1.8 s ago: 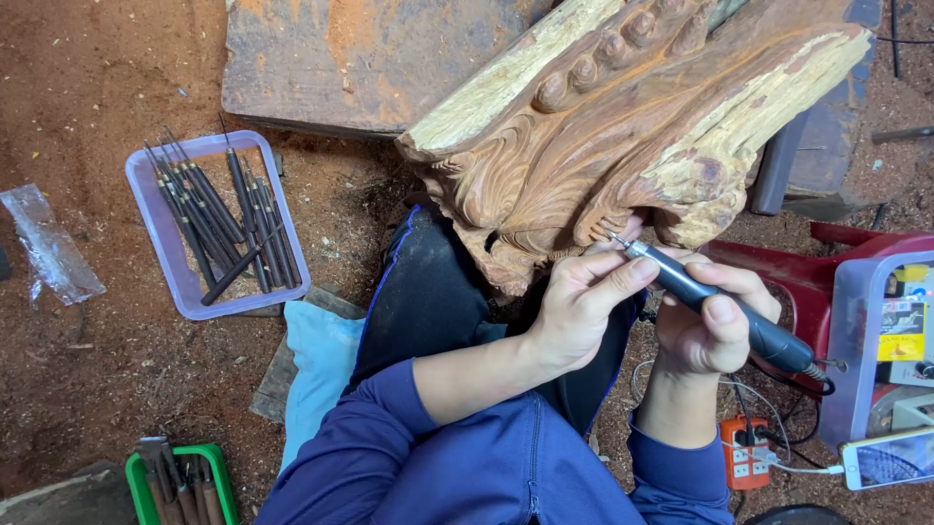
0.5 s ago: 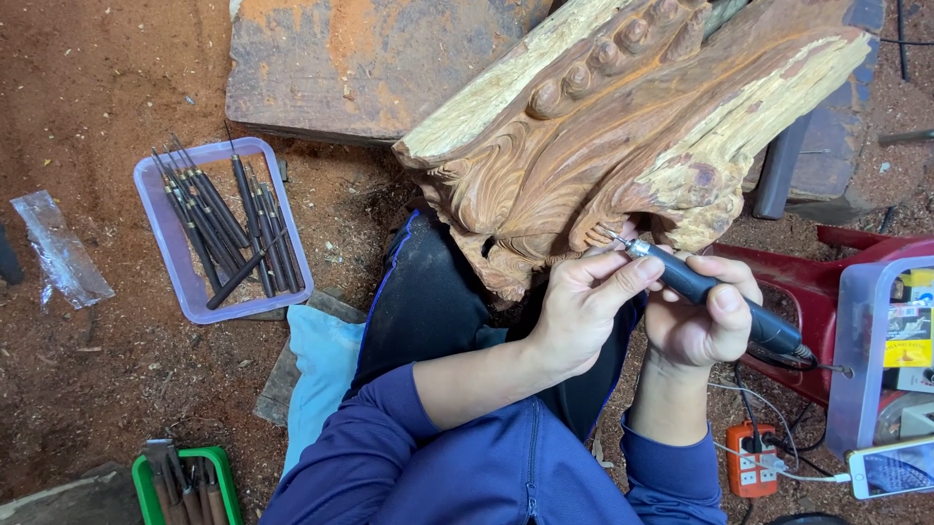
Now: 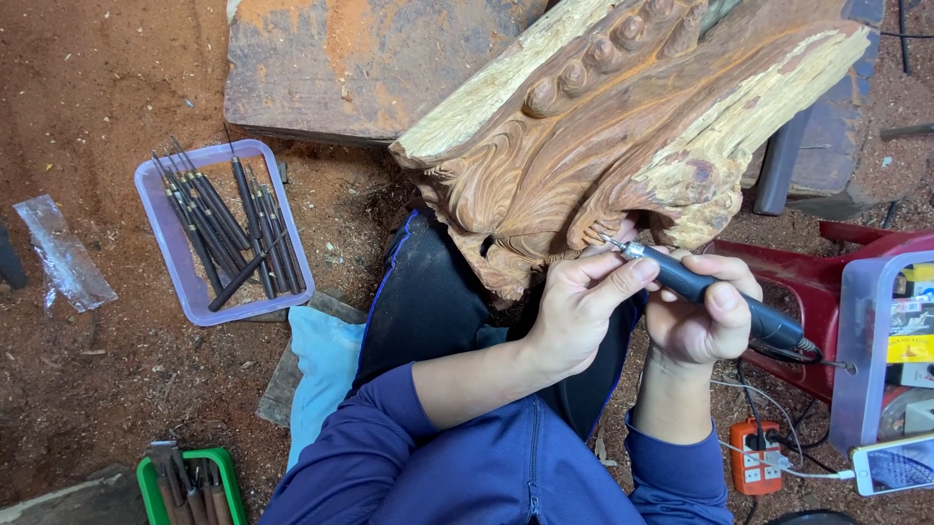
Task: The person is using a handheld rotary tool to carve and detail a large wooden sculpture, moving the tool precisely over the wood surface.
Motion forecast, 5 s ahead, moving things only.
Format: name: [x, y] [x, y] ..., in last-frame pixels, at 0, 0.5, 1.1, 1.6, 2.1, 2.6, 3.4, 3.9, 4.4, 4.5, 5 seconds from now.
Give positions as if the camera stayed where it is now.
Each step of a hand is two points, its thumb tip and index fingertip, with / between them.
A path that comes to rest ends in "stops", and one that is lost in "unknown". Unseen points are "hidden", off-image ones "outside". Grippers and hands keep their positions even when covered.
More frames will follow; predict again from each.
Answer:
right hand: [716, 294]/[693, 262] [719, 293]/[698, 262] [719, 296]/[699, 261] [719, 295]/[700, 262] [720, 293]/[697, 262] [724, 285]/[697, 257] [722, 284]/[696, 254] [722, 282]/[696, 252] [723, 282]/[700, 252] stops

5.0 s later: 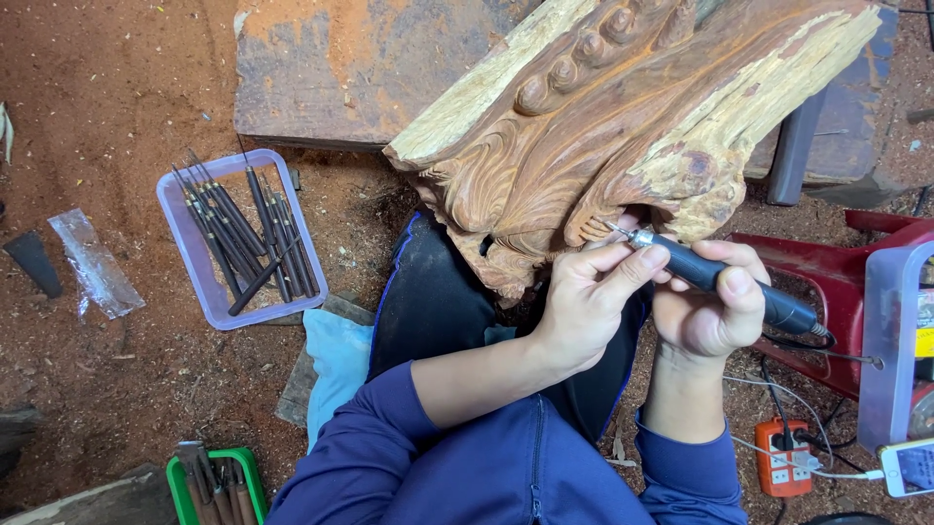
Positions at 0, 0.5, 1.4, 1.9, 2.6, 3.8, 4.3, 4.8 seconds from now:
black handheld rotary carving tool: [719, 280] [725, 278] [736, 271] [734, 280] [704, 291] [687, 278] [684, 279] [658, 337]
left hand: [657, 256]/[669, 273] [659, 251]/[667, 272] [663, 249]/[673, 261] [668, 256]/[683, 279] [647, 261]/[657, 278] [640, 275]/[654, 269] [646, 279]/[656, 260] [620, 312]/[636, 298]
right hand: [731, 276]/[702, 251] [728, 272]/[701, 244] [737, 261]/[707, 235] [746, 279]/[715, 248] [712, 287]/[689, 255] [708, 273]/[679, 254] [707, 274]/[681, 253] [705, 379]/[686, 321]

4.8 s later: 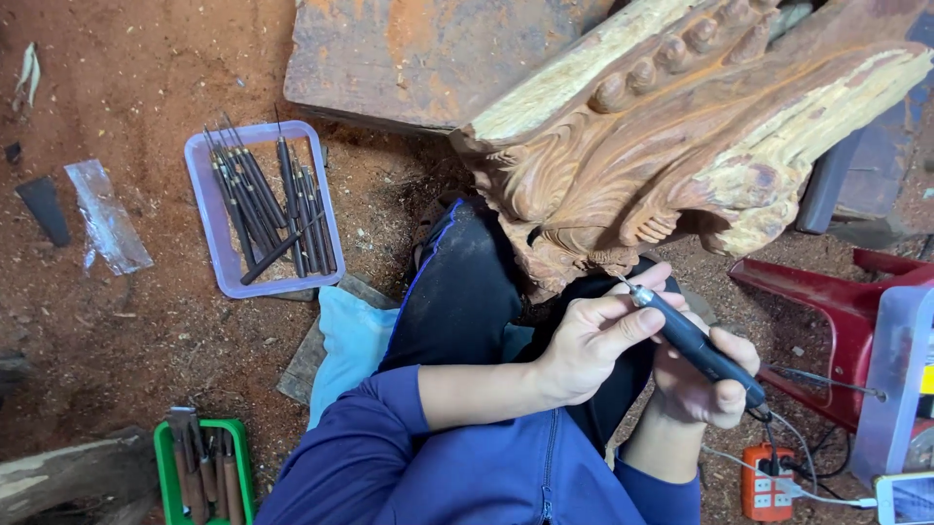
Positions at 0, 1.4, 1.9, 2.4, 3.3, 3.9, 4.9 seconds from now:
black handheld rotary carving tool: [695, 344] [641, 305] [640, 309] [643, 314] [648, 317] [655, 320] [642, 308]
left hand: [665, 315]/[681, 303] [604, 291]/[631, 279] [604, 294]/[629, 281] [605, 297]/[632, 285] [608, 300]/[638, 289] [614, 305]/[639, 287] [599, 292]/[631, 277]
right hand: [734, 390]/[720, 333] [648, 329]/[642, 300] [646, 335]/[640, 305] [644, 335]/[638, 308] [646, 337]/[640, 307] [652, 342]/[647, 310] [643, 331]/[637, 304]

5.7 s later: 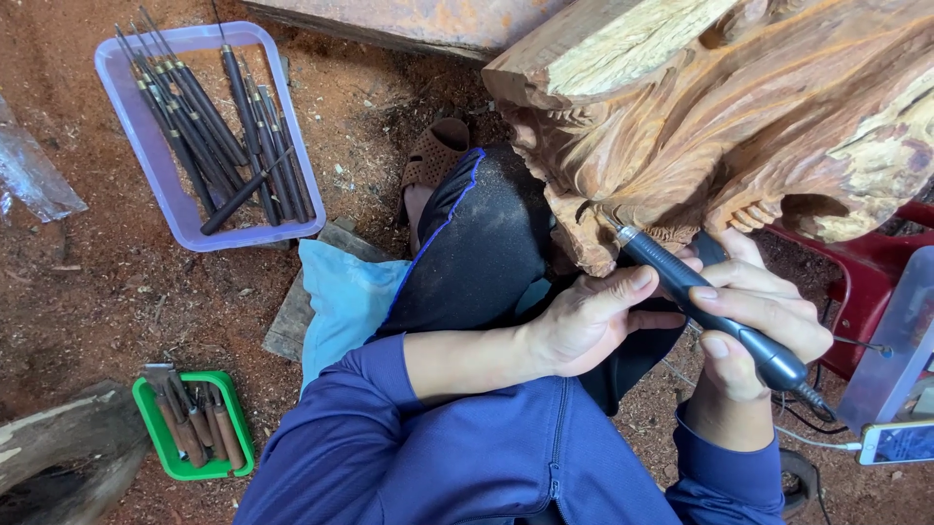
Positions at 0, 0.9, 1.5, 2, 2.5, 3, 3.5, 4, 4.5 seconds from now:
black handheld rotary carving tool: [706, 305] [768, 375] [763, 404] [704, 389] [689, 371] [697, 373] [712, 403] [834, 427] [931, 486]
large carved wooden sculpture: [736, 96] [736, 96] [736, 96] [736, 96] [736, 96] [736, 96] [736, 96] [736, 96] [858, 50]
left hand: [648, 278]/[679, 260] [546, 303]/[530, 268] [639, 363]/[662, 345] [695, 370]/[733, 338] [679, 342]/[716, 317] [690, 340]/[717, 332] [702, 365]/[734, 354] [493, 241]/[488, 194] [651, 196]/[632, 59]
right hand: [709, 336]/[701, 297] [797, 416]/[809, 380] [757, 454]/[791, 426] [700, 436]/[725, 397] [686, 417]/[707, 378] [702, 427]/[714, 374] [705, 443]/[721, 384] [827, 449]/[917, 404] outside

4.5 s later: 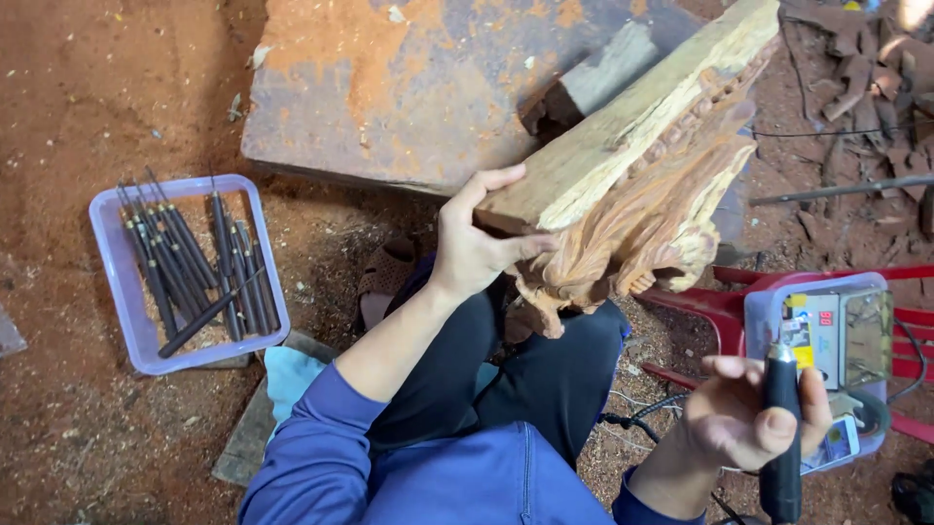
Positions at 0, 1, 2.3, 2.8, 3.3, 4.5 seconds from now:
black handheld rotary carving tool: [781, 427] [764, 437] [663, 393] [655, 360] [657, 366] [656, 372]
large carved wooden sculpture: [642, 168] [642, 209] [623, 205] stops
left hand: [549, 244]/[522, 173] [536, 323]/[499, 228] [627, 343]/[661, 338] [622, 325]/[648, 312] [622, 332]/[647, 318] [617, 336]/[648, 329]
right hand: [781, 404]/[814, 378] [748, 411]/[756, 371] [634, 407]/[640, 369] [624, 358]/[625, 331] [625, 359]/[625, 335] [628, 376]/[629, 346]

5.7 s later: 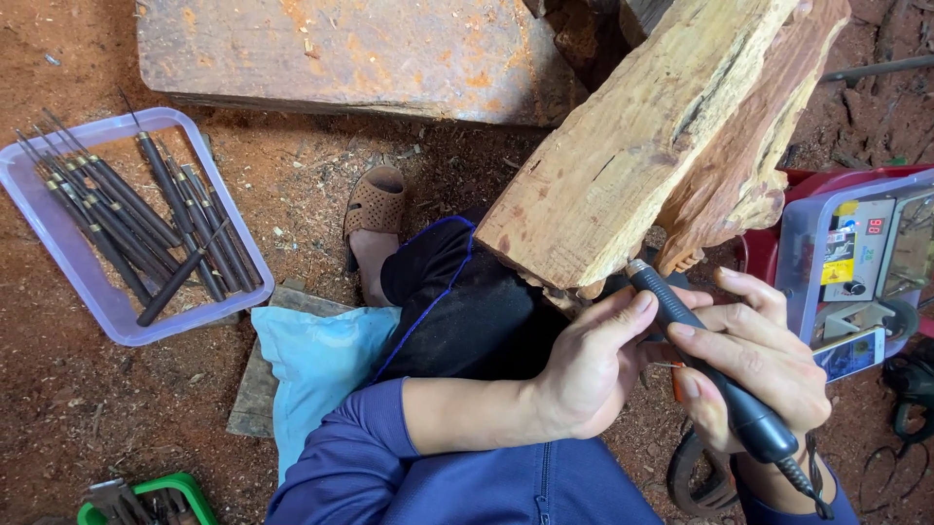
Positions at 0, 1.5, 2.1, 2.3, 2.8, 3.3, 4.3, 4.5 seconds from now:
black handheld rotary carving tool: [708, 359] [719, 350] [721, 365] [716, 370] [726, 348] [732, 355] [733, 353] [735, 338]
left hand: [649, 300]/[693, 297] [659, 294]/[694, 292] [659, 309]/[694, 298] [653, 318]/[687, 308] [663, 296]/[698, 287] [665, 302]/[699, 295] [664, 302]/[698, 290] [666, 287]/[698, 270]
right hand: [681, 375]/[676, 336] [706, 368]/[694, 328] [705, 376]/[692, 342] [703, 382]/[685, 350] [711, 363]/[698, 326] [718, 369]/[698, 332] [719, 367]/[699, 333] [721, 354]/[704, 317]

